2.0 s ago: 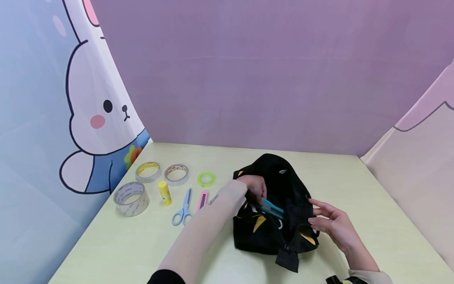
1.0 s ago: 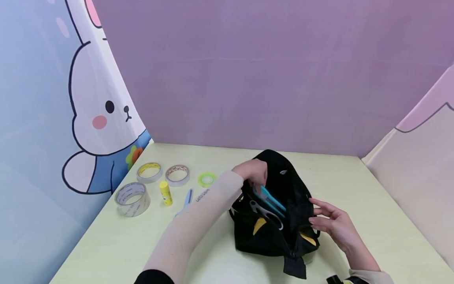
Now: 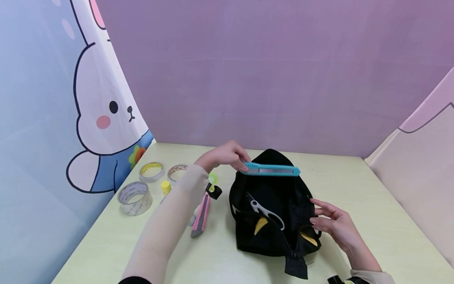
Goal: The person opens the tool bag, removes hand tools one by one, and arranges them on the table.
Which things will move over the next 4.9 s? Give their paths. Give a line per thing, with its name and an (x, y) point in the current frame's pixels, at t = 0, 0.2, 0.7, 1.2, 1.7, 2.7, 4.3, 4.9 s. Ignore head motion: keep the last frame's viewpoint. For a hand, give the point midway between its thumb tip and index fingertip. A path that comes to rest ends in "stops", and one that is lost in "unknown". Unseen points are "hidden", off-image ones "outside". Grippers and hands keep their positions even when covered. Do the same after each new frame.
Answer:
teal utility knife: (270, 170) (266, 162) (245, 147) (220, 149) (216, 173) (221, 209) (215, 217) (215, 217)
left hand: (248, 167) (244, 164) (229, 162) (216, 171) (212, 193) (212, 217) (203, 227) (206, 212)

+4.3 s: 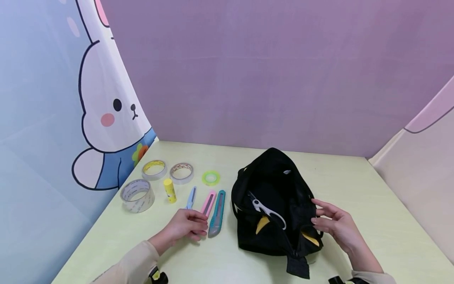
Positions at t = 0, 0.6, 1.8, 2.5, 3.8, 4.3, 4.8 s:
left hand: (206, 224) (209, 210) (255, 140) (282, 150) (268, 211) stops

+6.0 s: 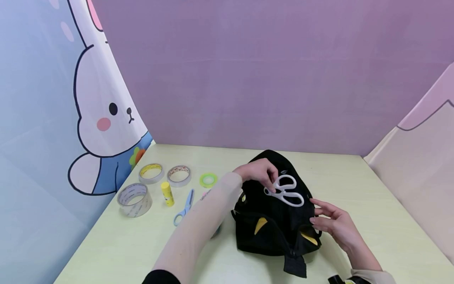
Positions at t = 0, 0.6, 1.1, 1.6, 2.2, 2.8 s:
white scissors: (277, 192) (284, 175) (278, 168) (270, 169) (248, 164) (215, 150)
left hand: (273, 190) (279, 172) (277, 148) (265, 147) (241, 145) (195, 133)

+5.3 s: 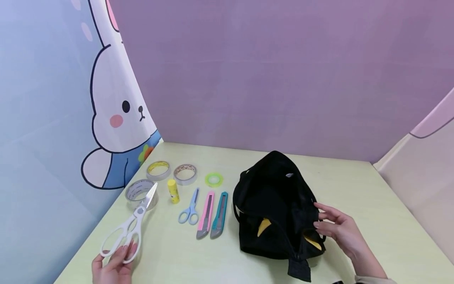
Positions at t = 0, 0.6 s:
white scissors: (135, 220) (147, 227)
left hand: (115, 249) (127, 248)

